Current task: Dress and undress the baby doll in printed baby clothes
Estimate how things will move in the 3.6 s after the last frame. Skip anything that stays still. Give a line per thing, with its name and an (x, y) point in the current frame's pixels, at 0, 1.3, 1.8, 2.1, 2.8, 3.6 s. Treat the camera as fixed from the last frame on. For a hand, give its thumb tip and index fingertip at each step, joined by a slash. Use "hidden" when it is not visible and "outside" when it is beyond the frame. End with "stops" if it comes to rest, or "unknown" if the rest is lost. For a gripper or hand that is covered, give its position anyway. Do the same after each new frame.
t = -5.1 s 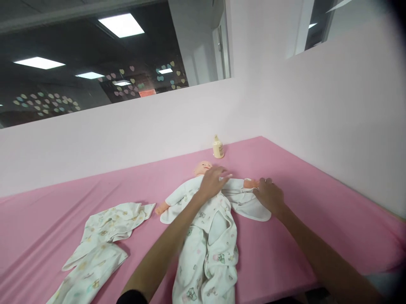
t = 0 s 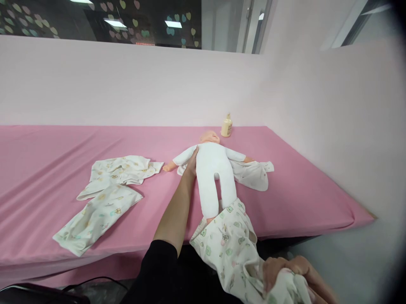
green-print baby pants: hidden (227, 245) (258, 273) (298, 285) (292, 281) (281, 228)

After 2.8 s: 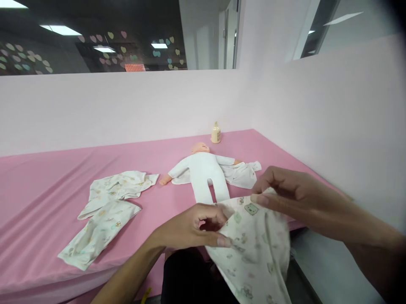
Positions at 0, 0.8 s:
green-print baby pants: (254, 249) (231, 207)
left hand: (233, 248)/(222, 237) (250, 136)/(250, 149)
right hand: (258, 202)/(265, 200) (239, 168)/(242, 137)

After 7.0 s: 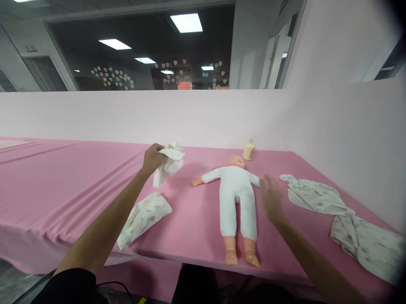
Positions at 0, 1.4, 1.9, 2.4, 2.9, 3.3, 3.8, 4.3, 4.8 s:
yellow-print baby shirt: (169, 162) (213, 225) (207, 227) (206, 229) (206, 231) (205, 228) (221, 224) (222, 233) (223, 234)
left hand: (166, 154)/(165, 151) (175, 229)/(173, 219) (208, 193)/(202, 194) (205, 188)/(205, 193) (218, 190)/(212, 195) (211, 189)/(206, 193) (208, 187)/(202, 192) (214, 189)/(214, 188) (229, 189)/(228, 186)
right hand: (261, 178)/(261, 174) (278, 244)/(272, 231) (239, 196)/(239, 196) (236, 201)/(236, 200) (229, 197)/(228, 199) (247, 212)/(239, 208) (276, 192)/(272, 196) (264, 188)/(261, 192) (247, 174)/(236, 186)

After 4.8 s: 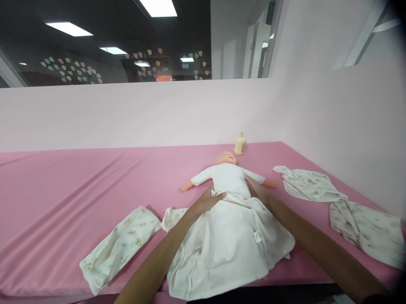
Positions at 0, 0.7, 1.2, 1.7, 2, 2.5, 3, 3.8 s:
baby doll with white body: (230, 182) (235, 173) (264, 148) (312, 139) (330, 146) (338, 168) (334, 180) (309, 188)
yellow-print baby shirt: (225, 243) (226, 240) (224, 232) (227, 239) (228, 238) (231, 219) (234, 204) (223, 192)
left hand: (227, 192)/(224, 187) (219, 190)/(211, 198) (215, 194)/(209, 198) (237, 212)/(232, 214) (248, 196)/(242, 204) unknown
right hand: (244, 173)/(233, 186) (245, 170)/(236, 176) (273, 148)/(269, 146) (329, 134)/(321, 131) (351, 141)/(341, 137) (369, 167)/(356, 165) (361, 181)/(347, 179) (328, 187)/(324, 187)

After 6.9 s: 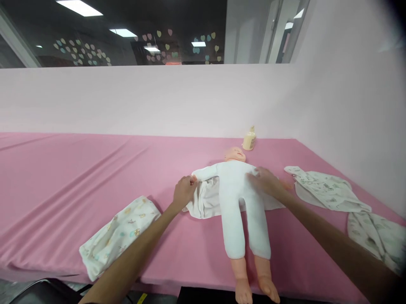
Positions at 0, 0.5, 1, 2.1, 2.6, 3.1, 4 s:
baby doll with white body: (239, 188) (240, 180) (239, 189) (241, 188) (238, 190) (237, 184) (232, 187)
yellow-print baby shirt: (208, 198) (205, 201) (205, 197) (211, 188) (205, 182) (262, 189) (259, 191)
left hand: (200, 182)/(197, 185) (181, 178)/(180, 179) (199, 173)/(192, 177) (219, 166)/(216, 170) (264, 179)/(266, 170) (263, 168)/(258, 163) (262, 171)/(260, 166)
right hand: (247, 173)/(251, 174) (200, 179)/(199, 172) (203, 170)/(199, 162) (252, 161)/(250, 163) (279, 185)/(289, 185) (292, 183)/(294, 191) (278, 172)/(279, 173)

